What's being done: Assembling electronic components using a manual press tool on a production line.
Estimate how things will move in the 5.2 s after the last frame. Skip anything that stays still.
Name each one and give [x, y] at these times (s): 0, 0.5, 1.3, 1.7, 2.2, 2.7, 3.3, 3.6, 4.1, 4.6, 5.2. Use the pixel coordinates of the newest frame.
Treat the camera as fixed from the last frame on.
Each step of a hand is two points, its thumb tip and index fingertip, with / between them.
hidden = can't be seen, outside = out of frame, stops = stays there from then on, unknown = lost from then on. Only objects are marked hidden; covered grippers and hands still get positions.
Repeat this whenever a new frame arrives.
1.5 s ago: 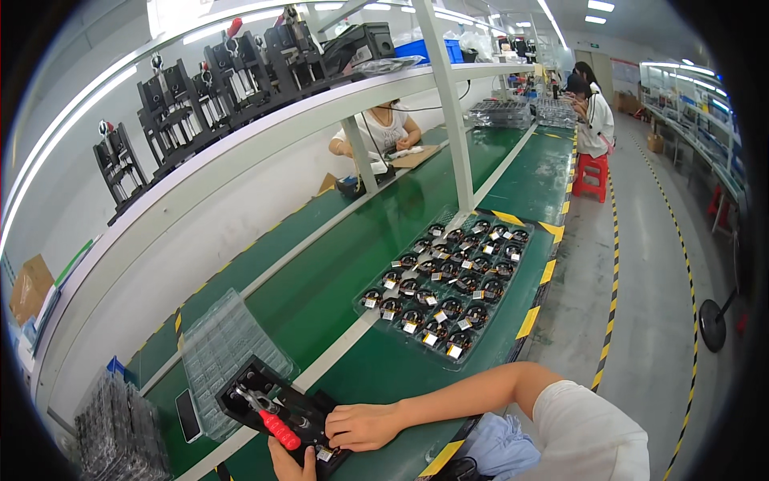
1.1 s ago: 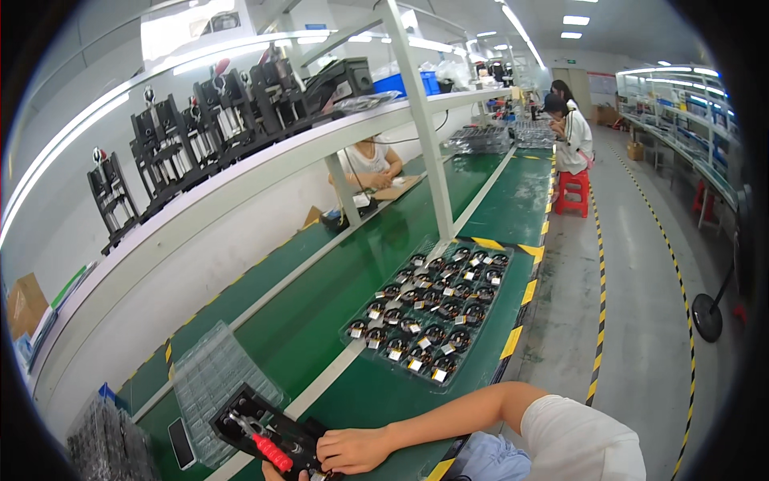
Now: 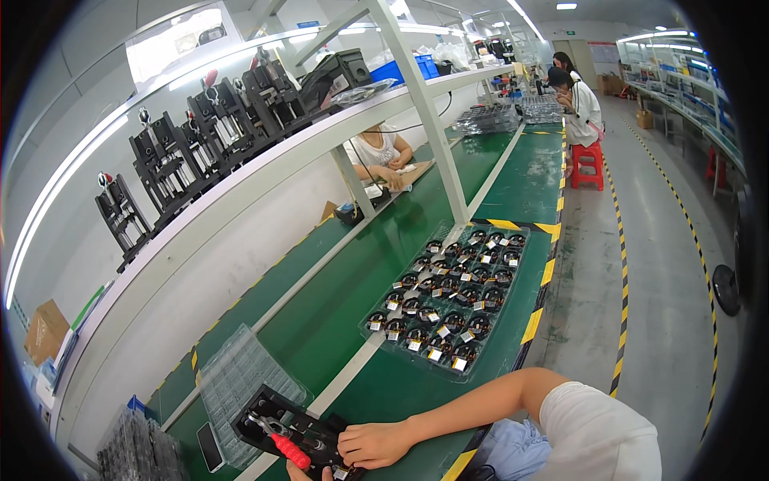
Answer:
red-handled press lever: [291, 451] [291, 451] [291, 451] [291, 451] [291, 451] [291, 451] [291, 451] [291, 451] [287, 459] [229, 384] [228, 387]
round black electronic component: [345, 469] [346, 470] [346, 470] [346, 470] [347, 469] [355, 459] [355, 462] [351, 461] [351, 466] [354, 461] [401, 432]
right hand: [359, 466]/[354, 464] [359, 467]/[356, 464] [359, 466]/[356, 464] [359, 466]/[357, 464] [361, 466]/[358, 464] [373, 456]/[365, 455] [370, 457]/[362, 457] [365, 441]/[348, 429] [285, 467]/[293, 444] [241, 363]/[263, 357] [401, 420]/[399, 416]

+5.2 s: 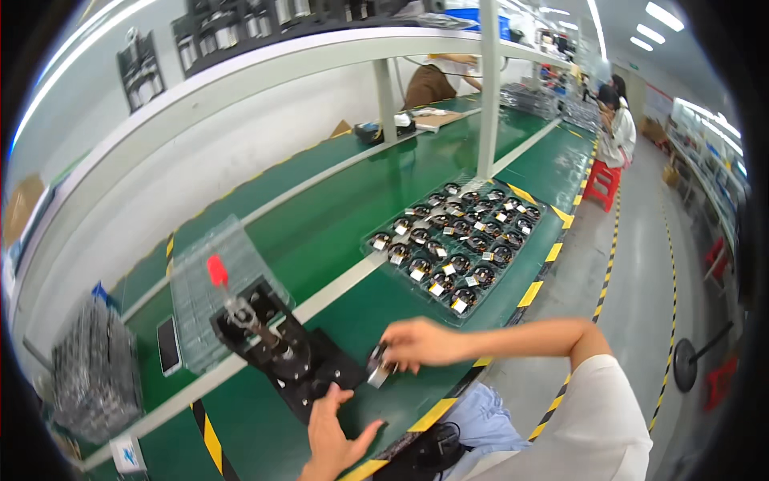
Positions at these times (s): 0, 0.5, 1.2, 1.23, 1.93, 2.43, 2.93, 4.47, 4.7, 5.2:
round black electronic component: [381, 364] [488, 178] hidden hidden hidden hidden hidden hidden hidden hidden
clear tray of round components: [457, 244] [457, 244] [457, 244] [457, 244] [457, 244] [440, 235] [426, 212] [469, 109] stops
clear plastic water bottle: hidden hidden [330, 151] [330, 151] [324, 181] [482, 212] [572, 248] [372, 464] [357, 429] [363, 469]
white bottle lid: hidden hidden [322, 136] [322, 136] [316, 171] [486, 181] [596, 224] [331, 472] [322, 427] [319, 465]
left hand: [380, 424]/[347, 390] [404, 455]/[403, 425] outside outside [398, 448]/[391, 422] [481, 320]/[479, 281] [401, 265]/[397, 232] [408, 473]/[406, 457] [367, 422]/[325, 388] outside/[358, 444]
right hand: [385, 352]/[382, 347] [486, 181]/[494, 178] [420, 187]/[428, 171] [402, 186]/[411, 167] [315, 194]/[349, 154] [468, 233]/[507, 150] [556, 276]/[590, 208] outside/[325, 449] [354, 463]/[327, 401] outside/[327, 433]

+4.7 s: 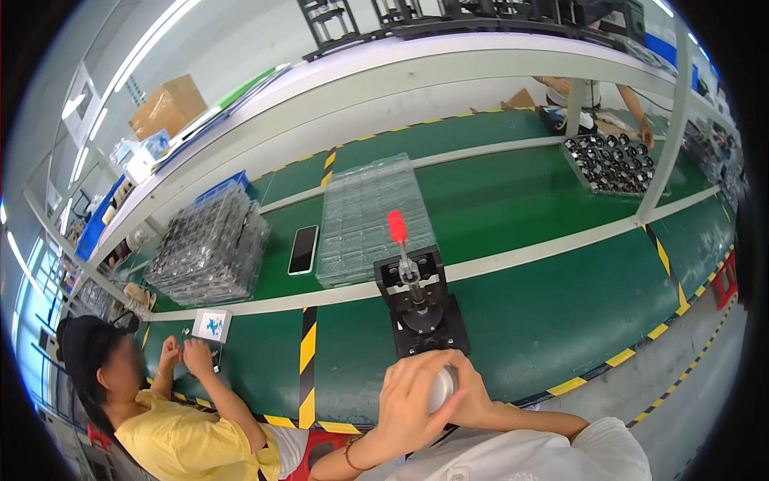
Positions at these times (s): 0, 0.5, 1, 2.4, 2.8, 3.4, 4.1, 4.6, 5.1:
clear plastic water bottle: [443, 392] [428, 424] [444, 389] [599, 380] [599, 392] [611, 389] [508, 432] [470, 420] [454, 432]
white bottle lid: [436, 388] [426, 417] [375, 411] hidden hidden hidden [374, 465] [464, 425] [456, 433]
left hand: [458, 393]/[449, 356] [427, 441]/[447, 408] outside/[335, 402] [314, 439]/[297, 409] [313, 467]/[292, 439] outside/[290, 475] outside/[285, 441] [485, 443]/[466, 392] [466, 461]/[471, 428]
right hand: [419, 414]/[433, 358] [426, 445]/[420, 383] [420, 425]/[443, 346] [498, 429]/[625, 437] [463, 415]/[636, 456] [473, 413]/[646, 449] [467, 444]/[488, 394] [439, 457]/[444, 383] [429, 448]/[429, 380]

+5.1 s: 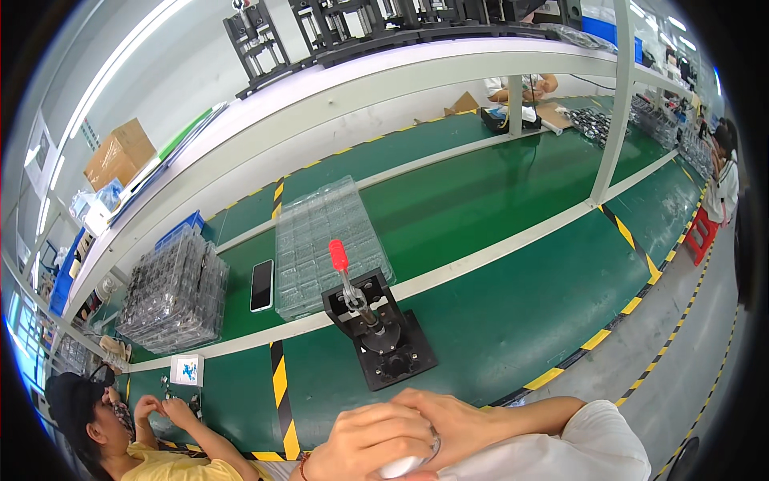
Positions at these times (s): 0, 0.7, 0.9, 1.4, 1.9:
clear plastic water bottle: [425, 447] [412, 419] [431, 433] [427, 440] [413, 427]
white bottle lid: [402, 456] [396, 413] [405, 439] [387, 451] [381, 434]
left hand: [439, 474]/[436, 443] [425, 436]/[432, 407] [435, 451]/[439, 441] [417, 450]/[423, 445] [407, 437]/[411, 430]
right hand: [409, 464]/[393, 401] [401, 445]/[382, 381] [422, 463]/[380, 409] [417, 458]/[375, 419] [407, 451]/[371, 399]

